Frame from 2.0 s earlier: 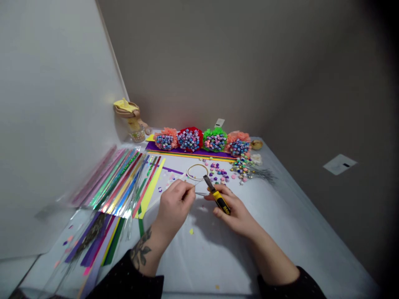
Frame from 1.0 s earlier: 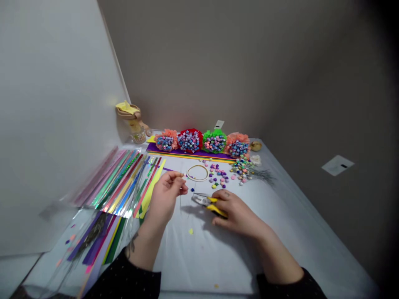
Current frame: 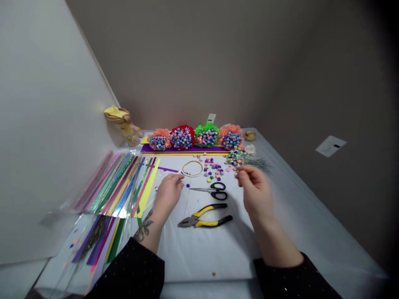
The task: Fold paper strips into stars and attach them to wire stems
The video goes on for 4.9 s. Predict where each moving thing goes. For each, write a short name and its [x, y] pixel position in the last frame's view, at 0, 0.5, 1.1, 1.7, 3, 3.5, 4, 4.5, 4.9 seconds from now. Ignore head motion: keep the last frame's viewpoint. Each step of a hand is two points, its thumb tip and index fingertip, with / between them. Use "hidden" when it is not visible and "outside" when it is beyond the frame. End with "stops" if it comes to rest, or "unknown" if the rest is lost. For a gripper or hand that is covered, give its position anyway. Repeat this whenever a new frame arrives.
blue paper star: [188, 185] [199, 185] [201, 188] [203, 189] stops
thin wire stem: [238, 172] [208, 189] [208, 192] [207, 194] [208, 196] [209, 195] stops
left hand: [182, 183]/[185, 179] [199, 183]/[197, 181] [203, 188]/[202, 187] [205, 190]/[206, 188] [204, 194]/[204, 190] [203, 194]/[204, 191] [204, 194]/[204, 190] [205, 191]/[205, 189] [206, 192]/[207, 192]
right hand: [239, 171]/[236, 169] [211, 191]/[209, 192] [208, 194]/[210, 197] [209, 198]/[212, 201] [212, 201]/[213, 207] [210, 200]/[212, 201] stops

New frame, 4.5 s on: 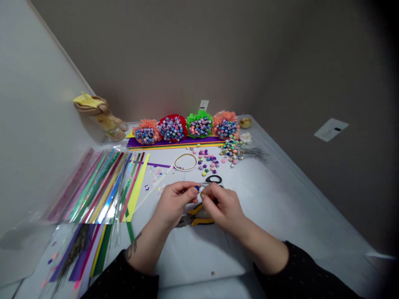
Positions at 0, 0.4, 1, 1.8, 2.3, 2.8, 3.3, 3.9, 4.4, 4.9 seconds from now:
blue paper star: [197, 188] [198, 189] [199, 189] [199, 189] [200, 191] [196, 188] [197, 187] [197, 193] [198, 195] [199, 196]
left hand: [199, 189]/[199, 187] [200, 190]/[202, 189] [199, 190]/[202, 189] [202, 191]/[203, 189] [199, 193]/[205, 189] [195, 191]/[199, 189] [195, 189]/[199, 189] [196, 196]/[201, 193] [198, 198]/[203, 199] [198, 199]/[203, 199]
right hand: [206, 196]/[206, 204] [205, 196]/[205, 203] [206, 194]/[207, 203] [206, 194]/[206, 203] [206, 198]/[205, 205] [200, 195]/[201, 198] [199, 193]/[204, 195] [204, 200]/[206, 206] stops

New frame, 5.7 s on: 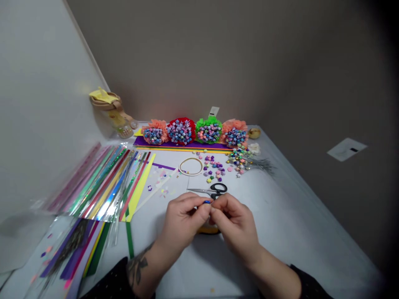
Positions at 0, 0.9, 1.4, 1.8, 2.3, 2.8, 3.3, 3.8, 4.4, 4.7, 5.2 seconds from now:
blue paper star: [207, 202] [205, 199] [206, 200] [202, 194] [202, 197] [205, 200] [207, 200] [205, 200] [208, 202] [202, 197] [206, 203]
thin wire stem: [211, 206] [210, 201] [212, 203] [206, 198] [209, 197] [209, 200] [211, 201] [210, 205] [211, 203] [208, 200] [209, 218]
left hand: [207, 205]/[213, 204] [204, 202]/[211, 200] [208, 202]/[213, 203] [204, 197]/[207, 199] [207, 201]/[205, 194] [209, 202]/[210, 199] [211, 202]/[211, 198] [207, 204]/[206, 197] [211, 207]/[210, 200] [202, 200]/[199, 197] [209, 204]/[204, 207]
right hand: [213, 210]/[216, 218] [215, 207]/[212, 213] [217, 210]/[214, 218] [208, 203]/[207, 205] [212, 204]/[214, 209] [208, 205]/[212, 211] [212, 203]/[214, 209] [217, 204]/[214, 212] [211, 206]/[215, 209] [210, 205]/[212, 209] [213, 205]/[210, 209]

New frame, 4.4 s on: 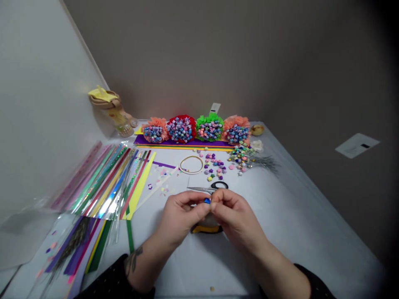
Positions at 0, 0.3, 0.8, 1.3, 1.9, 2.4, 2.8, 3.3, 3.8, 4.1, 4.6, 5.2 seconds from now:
blue paper star: [207, 201] [201, 196] [205, 203] [206, 205] [209, 206] [209, 216] [212, 205] [209, 205] [214, 194] [206, 196] [206, 200] [208, 205]
thin wire stem: [211, 203] [207, 199] [208, 218] [206, 223] [210, 232] [214, 237] [214, 229] [206, 226] [221, 198] [213, 198] [215, 195] [215, 199]
left hand: [210, 206]/[209, 199] [202, 199]/[199, 196] [208, 204]/[203, 207] [208, 202]/[202, 211] [207, 204]/[206, 205] [202, 212]/[205, 220] [202, 205]/[204, 206] [203, 211]/[208, 213] [199, 200]/[203, 196] [200, 200]/[204, 204] [205, 204]/[201, 209] [210, 208]/[208, 210]
right hand: [210, 205]/[215, 209] [209, 204]/[212, 209] [213, 205]/[208, 209] [214, 207]/[208, 212] [218, 206]/[217, 214] [218, 215]/[213, 223] [219, 205]/[218, 212] [216, 207]/[216, 214] [214, 197]/[217, 199] [206, 200]/[211, 204] [229, 189]/[225, 187] [222, 191]/[218, 190]

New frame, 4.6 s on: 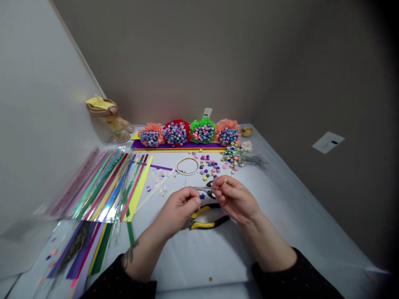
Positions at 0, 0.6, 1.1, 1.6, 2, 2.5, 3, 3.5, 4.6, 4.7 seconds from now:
blue paper star: [202, 196] [204, 201] [204, 198] [203, 194] [218, 183] [232, 168] [210, 182] [195, 192] [189, 180] [189, 179]
thin wire stem: [209, 191] [209, 195] [209, 193] [205, 201] [215, 190] [229, 178] [207, 197] [198, 205] [198, 202] [198, 201]
left hand: [201, 200]/[198, 205] [206, 203]/[204, 205] [207, 201]/[203, 208] [208, 198]/[202, 204] [206, 203]/[203, 208] [205, 201]/[202, 207] [204, 196]/[202, 194] [202, 196]/[199, 200] stops
right hand: [221, 184]/[218, 183] [215, 187]/[212, 187] [212, 188]/[212, 188] [202, 198]/[202, 189] [217, 182]/[215, 184] [237, 171]/[229, 168] [207, 199]/[210, 203] [199, 209]/[204, 211] [201, 206]/[205, 209] [200, 204]/[206, 209]

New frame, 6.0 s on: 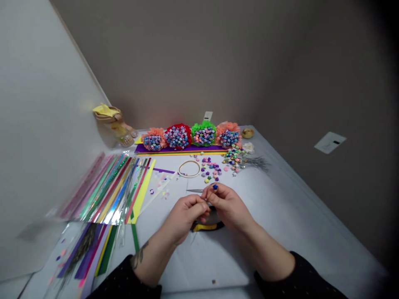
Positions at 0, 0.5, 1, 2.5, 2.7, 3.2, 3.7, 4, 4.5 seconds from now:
blue paper star: [215, 187] [214, 189] [213, 185] [218, 182] [227, 174] [217, 176] hidden hidden hidden
thin wire stem: [203, 208] [205, 205] [205, 205] [210, 200] [216, 190] [210, 190] hidden hidden hidden
left hand: [208, 207]/[206, 212] [206, 209]/[207, 213] [205, 201]/[205, 206] [208, 208]/[207, 210] [209, 209]/[209, 210] [206, 209]/[207, 212] [204, 205]/[209, 210] [199, 199]/[204, 203] [201, 202]/[208, 206]
right hand: [207, 195]/[206, 198] [207, 195]/[202, 191] [207, 193]/[202, 190] [211, 187]/[212, 191] [219, 179]/[219, 183] [210, 186]/[211, 190] [248, 155]/[244, 157] [244, 167]/[243, 154] [244, 167]/[240, 159]

